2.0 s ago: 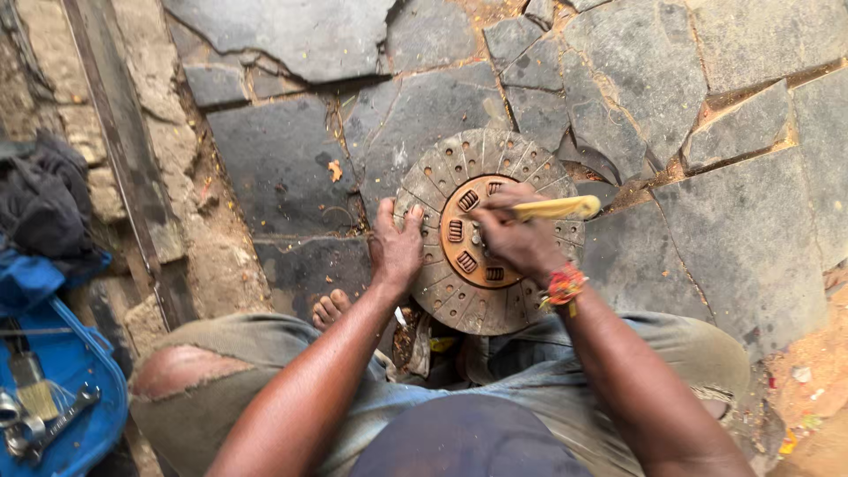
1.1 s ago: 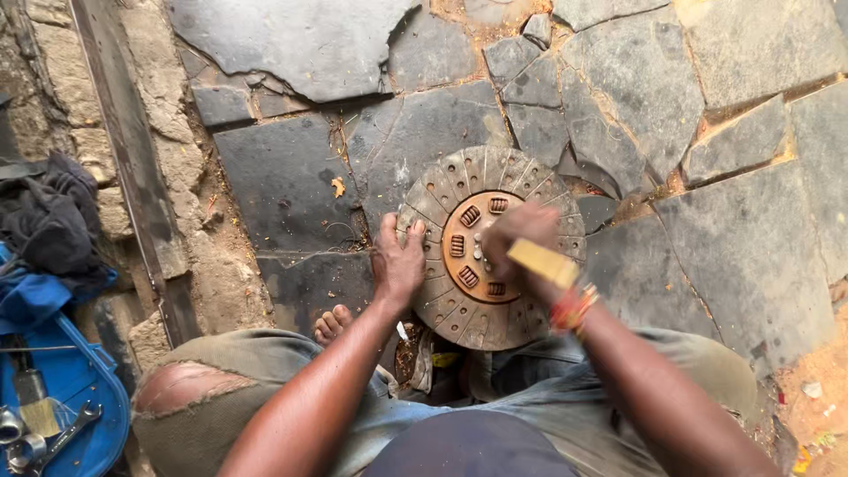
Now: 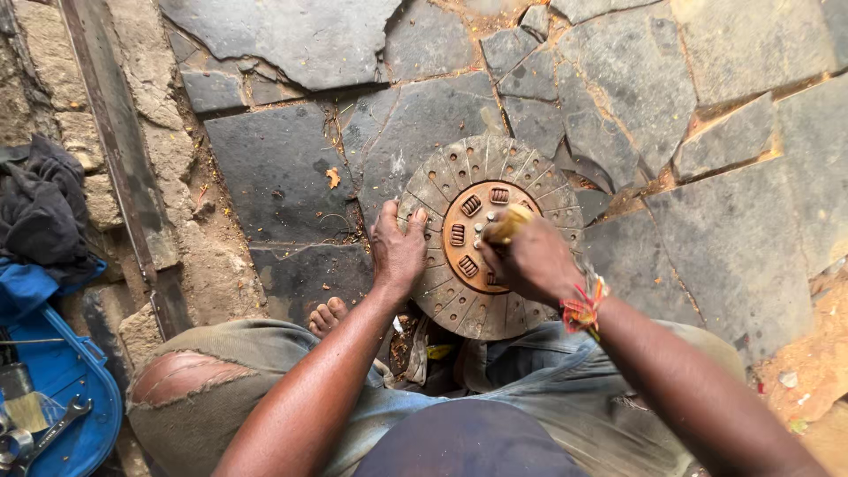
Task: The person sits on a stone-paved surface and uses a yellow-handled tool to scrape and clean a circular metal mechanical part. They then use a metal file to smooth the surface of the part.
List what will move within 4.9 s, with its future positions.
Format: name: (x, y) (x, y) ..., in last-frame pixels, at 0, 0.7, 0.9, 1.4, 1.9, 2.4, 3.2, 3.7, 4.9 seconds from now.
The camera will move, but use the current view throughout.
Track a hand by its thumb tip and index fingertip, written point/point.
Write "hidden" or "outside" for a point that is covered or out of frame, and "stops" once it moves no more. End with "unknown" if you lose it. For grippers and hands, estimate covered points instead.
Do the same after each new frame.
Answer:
round rusty clutch disc: (492, 236) (501, 227) (497, 231) (498, 232) (507, 233) (472, 223) (475, 232) stops
yellow-handled knife: (504, 228) (525, 298) (530, 301) (509, 319) (431, 309) (418, 324) (388, 248) (380, 248) (402, 308)
left hand: (421, 208)/(398, 194) (485, 257)/(477, 229) (437, 229)/(406, 191) (434, 232)/(401, 196) (449, 283)/(440, 254) (445, 312)/(442, 300) (435, 234)/(425, 239) (441, 233)/(417, 235) (440, 292)/(456, 263)
right hand: (482, 243)/(493, 236) (514, 311)/(519, 288) (525, 314)/(523, 293) (502, 334)/(507, 315) (554, 233)/(574, 212) (517, 214)/(571, 175) (519, 218)/(569, 177) stops

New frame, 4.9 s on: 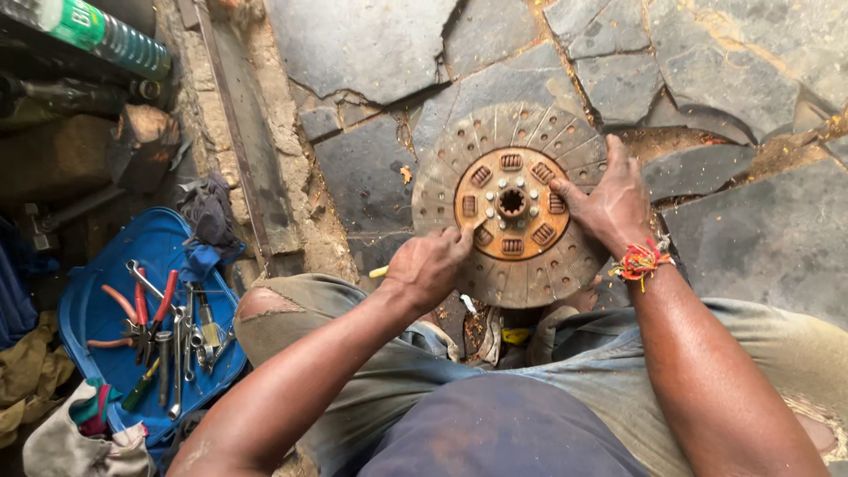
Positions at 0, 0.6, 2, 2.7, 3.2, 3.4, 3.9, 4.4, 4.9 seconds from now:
round rusty clutch disc: (511, 205) (520, 207) (441, 186) (498, 189) (495, 188) (496, 189) (501, 187) (513, 194) (516, 190)
yellow-handled knife: (417, 258) (392, 251) (435, 203) (530, 135) (523, 139) (524, 136) (494, 179) (501, 218) (514, 262)
left hand: (454, 248)/(469, 222) (425, 231)/(438, 217) (430, 179)/(437, 179) (455, 181)/(460, 175) (454, 179)/(459, 175) (453, 177)/(460, 173) (460, 175)/(464, 168) (469, 176)/(472, 169) (472, 183)/(472, 173)
right hand: (553, 185)/(617, 134) (559, 185)/(625, 135) (423, 217)/(437, 175) (505, 130)/(505, 127) (501, 133)/(498, 130) (505, 128)/(507, 138) (475, 171)/(477, 180) (479, 184)/(486, 185) (502, 254)/(491, 240)

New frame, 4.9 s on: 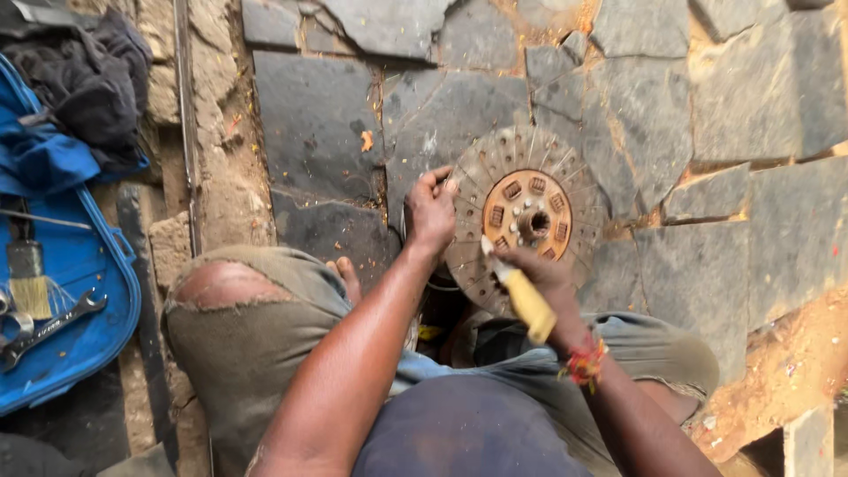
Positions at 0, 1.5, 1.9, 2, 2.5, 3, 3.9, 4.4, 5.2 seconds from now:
round rusty clutch disc: (526, 221) (523, 225) (526, 219) (529, 209) (510, 215) stops
yellow-handled knife: (519, 289) (543, 197) (529, 246) (532, 230) (515, 256) (576, 278) (585, 264) (590, 243) (589, 259)
left hand: (455, 187)/(452, 175) (460, 188)/(453, 179) (456, 183)/(448, 184) (454, 190)/(442, 198) (436, 172)/(422, 171) (426, 168)/(422, 186) stops
right hand: (505, 278)/(495, 261) (505, 186)/(510, 197) (495, 243)/(499, 244) (495, 221)/(497, 217) (478, 255)/(479, 246) (533, 270)/(530, 262) (536, 258)/(532, 256) (557, 229)/(560, 227) (549, 242)/(551, 240)

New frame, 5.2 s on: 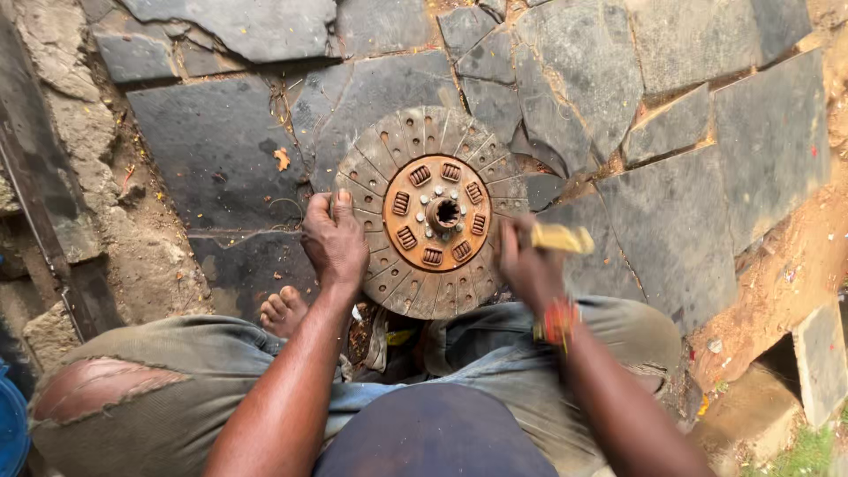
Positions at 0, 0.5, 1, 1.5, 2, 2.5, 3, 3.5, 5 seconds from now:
round rusty clutch disc: (436, 212) (435, 215) (437, 213) (436, 219) (468, 204) (456, 193) (564, 241) (549, 175) (457, 243)
yellow-handled knife: (546, 236) (564, 231) (531, 182) (478, 188) (472, 197) (595, 158) (751, 268) (712, 198) (582, 198)
left hand: (340, 186)/(340, 203) (338, 193)/(337, 205) (339, 205)/(337, 218) (351, 197)/(348, 203) (413, 187)/(400, 209) (350, 167)/(338, 203) (324, 249)/(367, 251) (341, 136)/(382, 167) (369, 179)/(353, 180)
right hand: (500, 227)/(502, 223) (514, 216)/(513, 210) (493, 178)/(490, 174) (465, 184)/(467, 177) (484, 205)/(478, 196) (527, 191)/(521, 193) (672, 236)/(685, 215) (672, 161)/(628, 161) (527, 196)/(507, 194)

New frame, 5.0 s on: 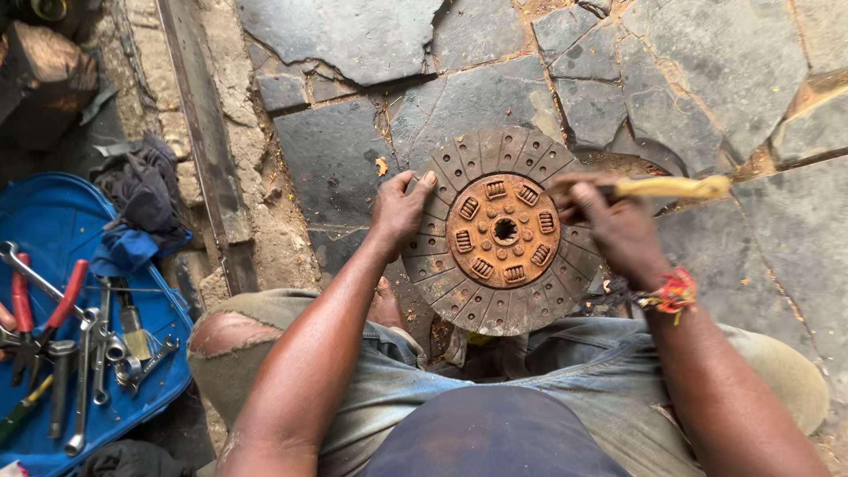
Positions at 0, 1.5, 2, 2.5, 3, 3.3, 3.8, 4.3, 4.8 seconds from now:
round rusty clutch disc: (505, 232) (526, 216) (526, 216) (526, 216) (526, 216) (526, 216) (526, 216) (520, 235) (522, 231)
yellow-handled knife: (643, 188) (469, 196) (455, 216) (581, 183) (549, 281) (548, 273) (423, 203) (432, 164) (432, 161)
thick steel rod with bolt head: (60, 390) (60, 390) (95, 353) (132, 315) (172, 274) (551, 345) (581, 292) (625, 211) (565, 203)
left hand: (432, 175)/(424, 177) (178, 299)/(170, 276) (106, 336)/(71, 334) (152, 336)/(113, 333) (220, 354)/(203, 339) (544, 399)/(521, 353) (451, 220)/(456, 235) (458, 180)/(437, 185) (456, 180)/(435, 188)
right hand: (579, 187)/(560, 186) (484, 236)/(484, 245) (476, 255)/(480, 259) (568, 232)/(572, 250) (558, 323)/(534, 341) (540, 307)/(517, 317) (563, 306)/(578, 261) (593, 214)/(600, 206) (552, 192)/(551, 187)

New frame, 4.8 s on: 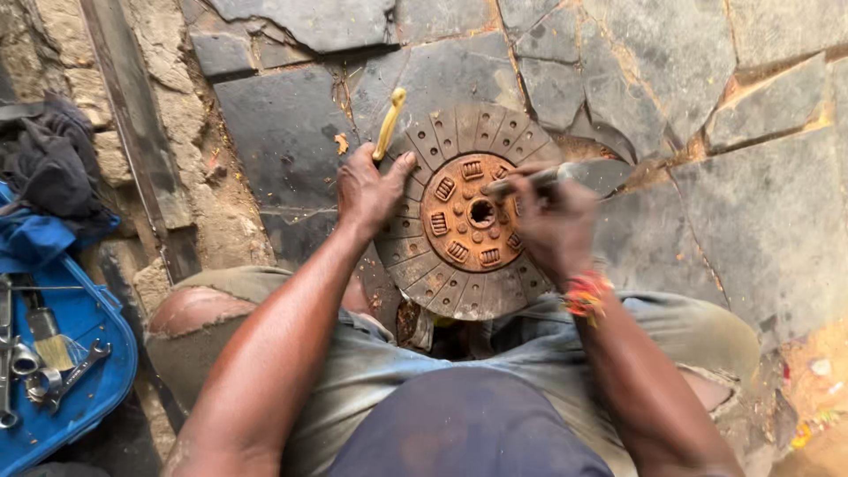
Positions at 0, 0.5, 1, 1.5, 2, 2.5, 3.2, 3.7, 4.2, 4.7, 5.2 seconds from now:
thick steel rod with bolt head: (530, 180) (624, 151) (590, 183) (526, 176) (622, 164) (580, 146) (505, 224) (577, 222) (507, 223) (541, 225) (559, 220)
left hand: (411, 159)/(389, 168) (408, 159)/(386, 167) (412, 155)/(389, 162) (416, 156)/(392, 163) (417, 160)/(399, 166) (420, 155)/(399, 154) (414, 158)/(393, 164) (413, 154)/(389, 153) (415, 148)/(396, 147) (418, 155)/(398, 152) (417, 152)/(395, 154)
right hand: (514, 170)/(513, 166) (598, 163)/(609, 154) (553, 163)/(555, 159) (506, 171)/(508, 167) (565, 166)/(559, 166) (581, 148)/(572, 139) (523, 236)/(524, 229) (546, 259)/(547, 263) (514, 255)/(530, 261) (549, 249)/(551, 244) (536, 232)/(538, 221)

